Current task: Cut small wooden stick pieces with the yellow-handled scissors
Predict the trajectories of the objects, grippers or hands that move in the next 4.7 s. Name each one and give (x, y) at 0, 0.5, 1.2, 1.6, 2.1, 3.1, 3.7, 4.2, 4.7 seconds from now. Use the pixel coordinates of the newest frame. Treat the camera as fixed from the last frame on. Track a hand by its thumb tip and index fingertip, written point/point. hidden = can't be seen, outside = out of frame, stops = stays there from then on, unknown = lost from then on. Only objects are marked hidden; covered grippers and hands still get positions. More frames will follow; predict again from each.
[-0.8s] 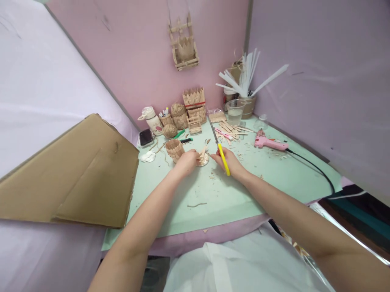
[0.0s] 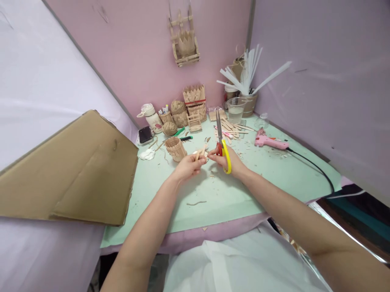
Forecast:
yellow-handled scissors: (222, 145) (220, 148) (221, 147) (222, 147) (227, 143) (214, 156) (215, 154) (215, 156) (216, 152)
small wooden stick piece: (199, 156) (204, 163) (205, 161) (205, 161) (203, 161) (192, 157) (205, 168) (197, 165) (207, 173)
left hand: (207, 159)/(205, 162) (208, 163)/(207, 164) (212, 161)/(208, 164) (211, 161)/(208, 165) (205, 164)/(208, 163) (190, 155)/(187, 157) (209, 169)/(209, 166) (198, 160)/(200, 162) (210, 168)/(211, 169)
right hand: (209, 157)/(216, 154) (206, 161)/(213, 158) (207, 158)/(217, 154) (207, 159)/(217, 154) (219, 153)/(223, 149) (207, 163)/(217, 161) (207, 164)/(212, 159) stops

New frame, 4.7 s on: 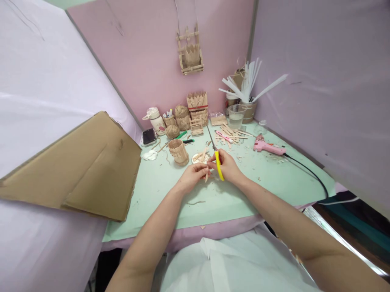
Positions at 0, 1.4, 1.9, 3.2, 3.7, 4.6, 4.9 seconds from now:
yellow-handled scissors: (216, 154) (216, 156) (199, 170) (193, 176) stops
small wooden stick piece: (207, 174) (196, 163) (184, 168) (181, 173) (179, 175) (175, 174) (175, 175)
left hand: (211, 168)/(211, 170) (200, 161)/(198, 161) (183, 164)/(183, 163) (179, 168)/(179, 167) (178, 170)/(179, 169) (175, 172)/(177, 172) (176, 173)/(178, 172)
right hand: (207, 164)/(214, 159) (211, 163)/(215, 161) (196, 181)/(202, 174) (191, 184)/(197, 181) (195, 182)/(197, 183) (189, 188)/(197, 180) (191, 188)/(197, 181)

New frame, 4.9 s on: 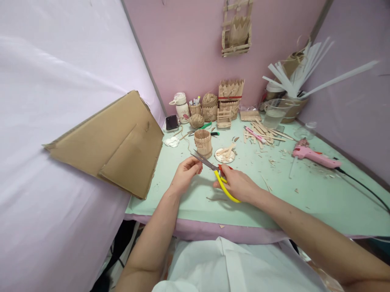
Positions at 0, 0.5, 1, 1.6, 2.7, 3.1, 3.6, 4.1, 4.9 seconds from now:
right hand: (213, 182)/(221, 177) (220, 181)/(225, 181) (221, 181)/(228, 178) (217, 184)/(224, 176) (220, 180)/(227, 176) (218, 183)/(225, 176) (219, 182)/(226, 177) (223, 180)/(228, 179) (222, 185)/(228, 177)

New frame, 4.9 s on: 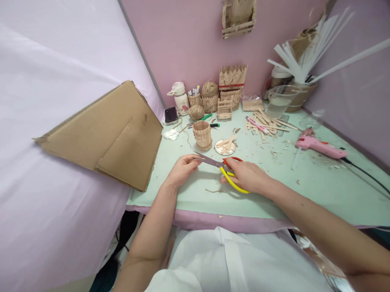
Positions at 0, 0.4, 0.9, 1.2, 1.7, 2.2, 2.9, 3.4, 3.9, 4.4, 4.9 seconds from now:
yellow-handled scissors: (223, 166) (223, 167) (225, 164) (227, 159) (222, 159) (218, 162) (219, 164) (222, 166) stops
left hand: (201, 163)/(205, 159) (202, 163)/(204, 160) (201, 161)/(203, 161) (198, 155)/(202, 157) (198, 155)/(198, 153) (202, 159)/(202, 156) (203, 160)/(204, 159) (202, 162)/(204, 162) (201, 161)/(203, 158) (201, 162)/(203, 158) (201, 163)/(203, 161)
right hand: (220, 177)/(227, 169) (220, 177)/(226, 169) (225, 170)/(227, 169) (227, 166)/(229, 165) (219, 168)/(227, 164) (214, 171)/(221, 162) (215, 172)/(221, 163) (219, 173)/(226, 167) stops

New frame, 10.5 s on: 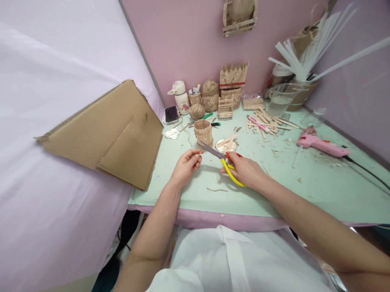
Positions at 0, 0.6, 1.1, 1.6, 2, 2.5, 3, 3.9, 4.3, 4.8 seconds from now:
small wooden stick piece: (200, 152) (198, 152) (200, 159) (204, 162) stops

